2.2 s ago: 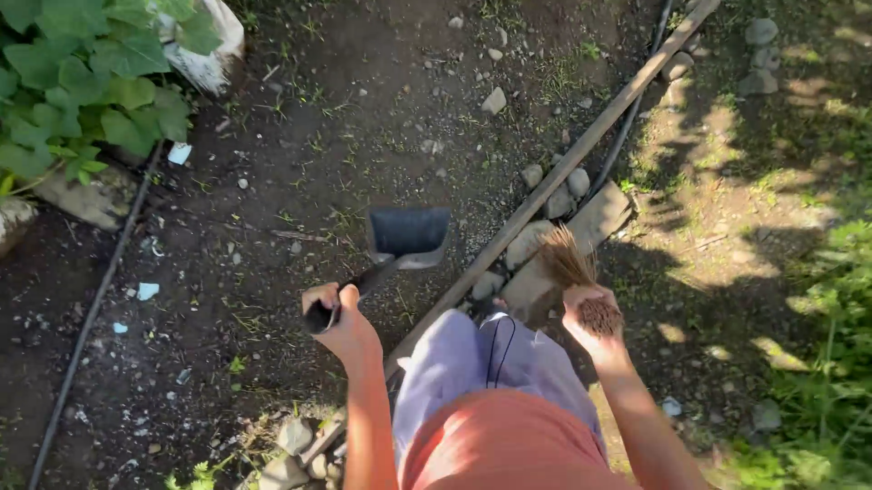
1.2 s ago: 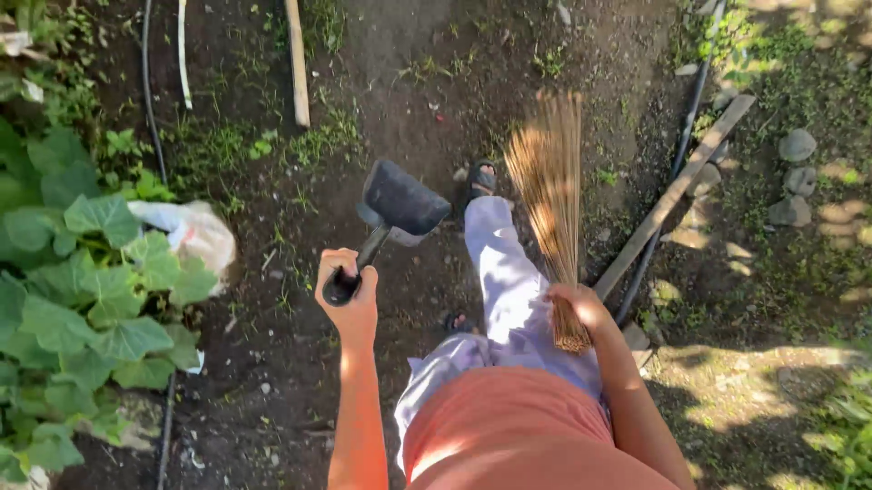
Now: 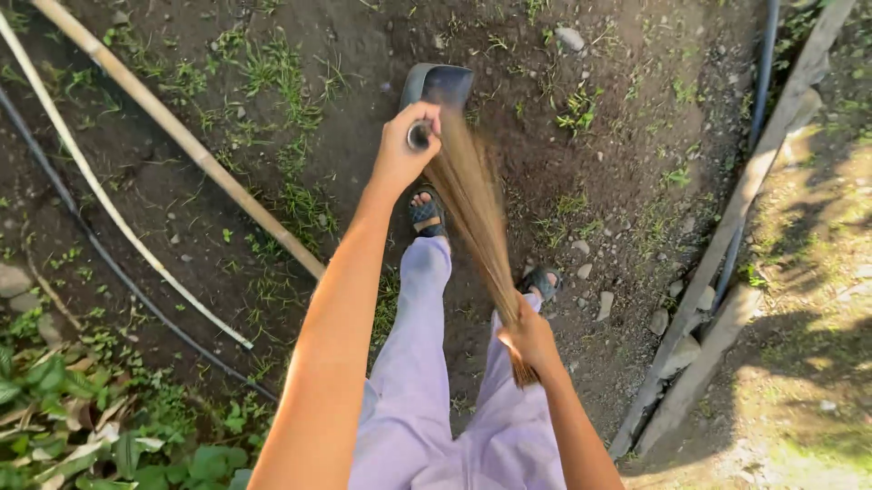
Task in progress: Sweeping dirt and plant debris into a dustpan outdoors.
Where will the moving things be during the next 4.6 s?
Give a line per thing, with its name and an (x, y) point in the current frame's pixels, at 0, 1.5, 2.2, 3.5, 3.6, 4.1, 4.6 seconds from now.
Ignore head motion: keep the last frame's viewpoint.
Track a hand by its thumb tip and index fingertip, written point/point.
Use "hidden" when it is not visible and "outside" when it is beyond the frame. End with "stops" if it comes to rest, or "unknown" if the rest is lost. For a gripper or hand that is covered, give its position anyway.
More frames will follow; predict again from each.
black long-handled dustpan: (437, 90) outside outside hidden hidden hidden outside
stick broom: (480, 231) (572, 65) outside hidden hidden hidden outside
left hand: (434, 135)/(435, 120) (208, 61)/(166, 59) outside unknown
right hand: (502, 329)/(515, 296) (561, 184)/(564, 172) outside unknown

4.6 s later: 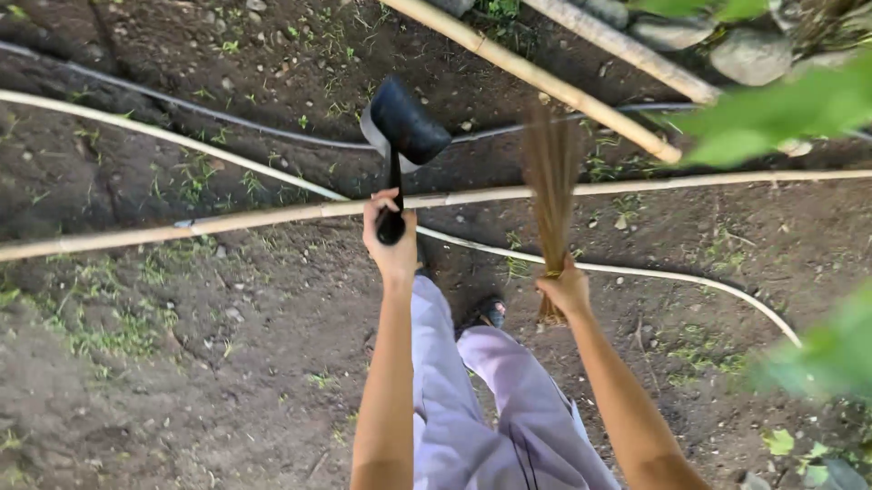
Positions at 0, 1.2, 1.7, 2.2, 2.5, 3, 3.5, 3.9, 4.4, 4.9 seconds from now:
black long-handled dustpan: (403, 127) (394, 48) (390, 49) (381, 40) (377, 34) (372, 38) (384, 144) (528, 382) (723, 437) (809, 309)
stick broom: (552, 204) (520, 157) (501, 147) (519, 147) (494, 164) (420, 154) (501, 297) (567, 432) outside (792, 353)
left hand: (409, 212)/(396, 211) (388, 81)/(379, 72) (385, 85)/(376, 75) (392, 81)/(381, 69) (388, 83)/(377, 73) (385, 95)/(374, 83) (351, 246)/(330, 252) (479, 427)/(459, 430) (636, 445)/(621, 441) (753, 323)/(754, 317)
right hand: (539, 286)/(568, 256) (562, 239)/(563, 195) (518, 221)/(522, 194) (519, 220)/(532, 209) (525, 241)/(527, 212) (441, 234)/(450, 202) (507, 341)/(493, 351) (568, 480)/(545, 464) outside (754, 406)/(735, 388)

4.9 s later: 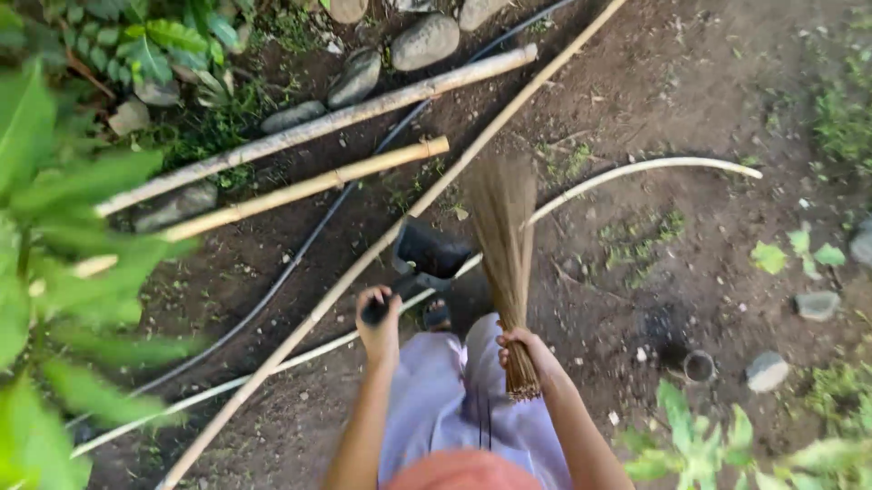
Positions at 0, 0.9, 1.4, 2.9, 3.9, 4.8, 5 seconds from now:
black long-handled dustpan: (429, 255) (485, 190) (481, 175) (520, 134) (557, 110) (601, 77) (601, 77)
stick broom: (508, 265) (462, 112) (451, 110) (574, 129) (573, 140) (468, 148) (443, 161)
left hand: (397, 299)/(382, 301) (467, 205)/(458, 198) (473, 181)/(465, 175) (561, 56)/(565, 46) (656, 34)/(651, 35) (412, 163)/(405, 143) (402, 178)/(406, 158)
right hand: (507, 332)/(497, 325) (466, 152)/(466, 155) (472, 129)/(461, 140) (544, 153)/(542, 158) (556, 148)/(546, 154) (484, 181)/(473, 188) (479, 186)/(466, 196)

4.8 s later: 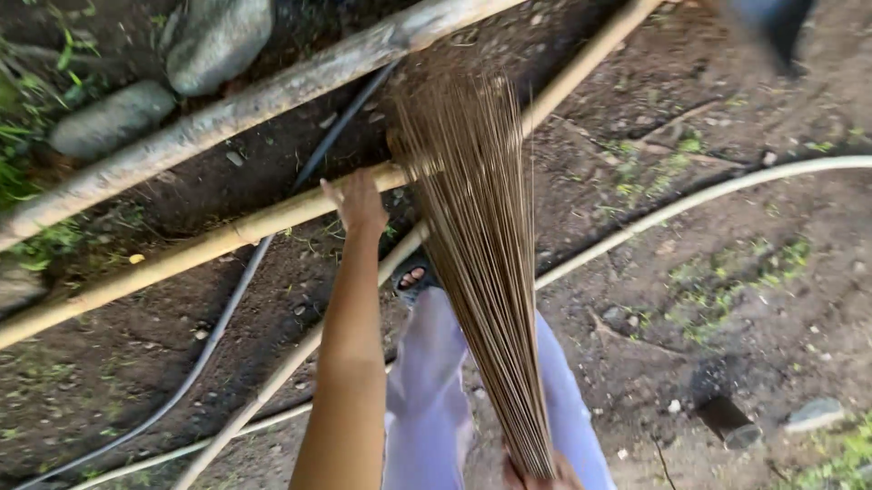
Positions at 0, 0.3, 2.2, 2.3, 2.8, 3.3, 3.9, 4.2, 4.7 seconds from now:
black long-handled dustpan: (774, 24) (774, 24) (774, 24) (774, 24) (774, 24) (774, 24) (774, 24) (774, 24) (745, 18)
stick broom: (488, 279) (436, 269) hidden (437, 255) (641, 280) outside outside outside outside
thick grayish wooden pole: (245, 109) (245, 109) (45, 79) outside stops
left hand: (378, 218)/(362, 168) (364, 223)/(369, 176) outside (307, 86)/(279, 59) (456, 337)/(444, 340) (578, 229)/(562, 228) outside outside outside
right hand: (522, 451)/(496, 420) (509, 419)/(480, 397) unknown

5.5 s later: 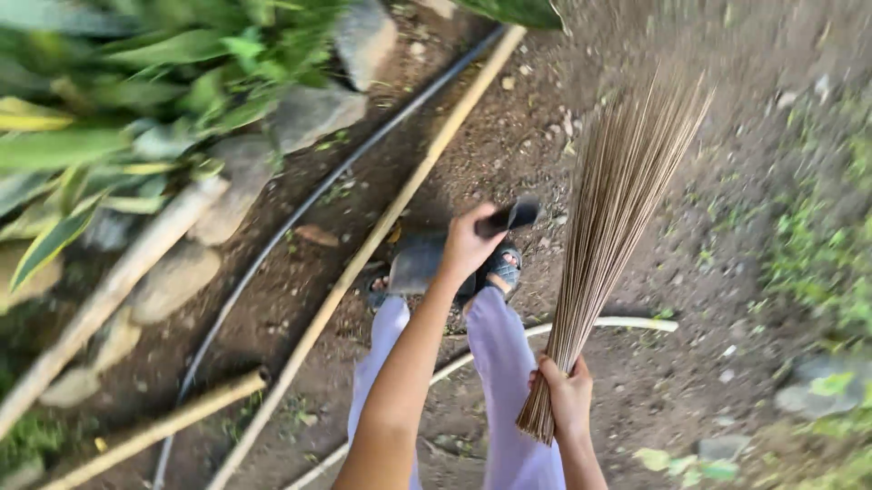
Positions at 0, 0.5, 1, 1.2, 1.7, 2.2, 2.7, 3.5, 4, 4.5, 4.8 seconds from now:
black long-handled dustpan: (429, 263) (358, 259) (197, 364) (188, 374) (170, 389) (230, 389) (332, 419) (355, 411) (357, 401) (382, 460) outside
stick broom: (599, 252) (514, 350) (311, 378) (298, 349) (247, 431) (383, 410) (477, 343) (456, 359) (466, 425) outside outside
left hand: (504, 229)/(496, 219) (231, 426)/(234, 430) outside (178, 469)/(170, 475) (189, 462)/(181, 472) outside outside outside (391, 483)/(371, 488) outside outside
right hand: (541, 357)/(547, 353) (515, 440)/(515, 433) (336, 462)/(352, 441) (312, 407)/(326, 399) outside/(292, 487) outside/(432, 464) (492, 392)/(502, 369) (518, 434)/(514, 392) outside/(521, 442) outside outside

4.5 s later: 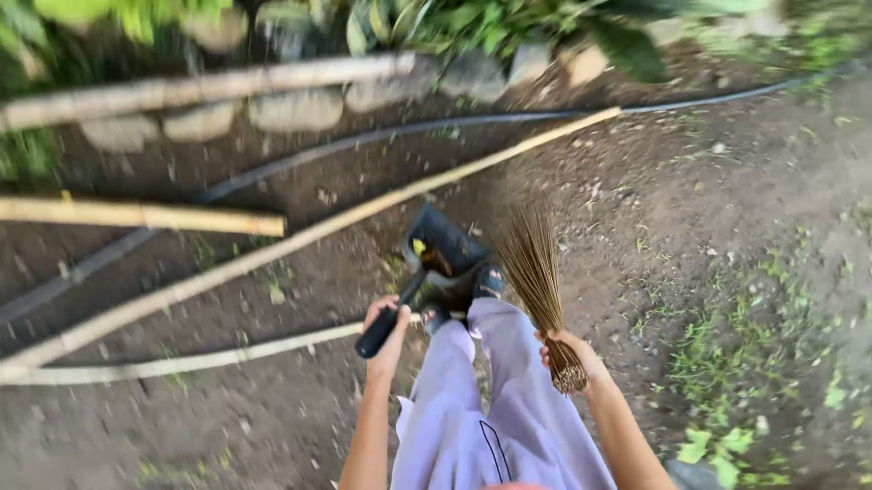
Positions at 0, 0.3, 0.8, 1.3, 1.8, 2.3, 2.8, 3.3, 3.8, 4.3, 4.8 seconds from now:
black long-handled dustpan: (441, 248) (510, 253) (747, 226) outside outside outside outside outside outside outside outside
stick broom: (542, 297) (607, 335) (746, 337) outside outside outside outside outside outside outside outside
left hand: (406, 309)/(395, 309) (464, 296)/(449, 295) (699, 247)/(684, 243) outside outside outside outside outside outside outside outside
right hand: (552, 332)/(540, 333) (614, 356)/(599, 352) (763, 344)/(748, 342) outside outside outside outside outside outside outside outside

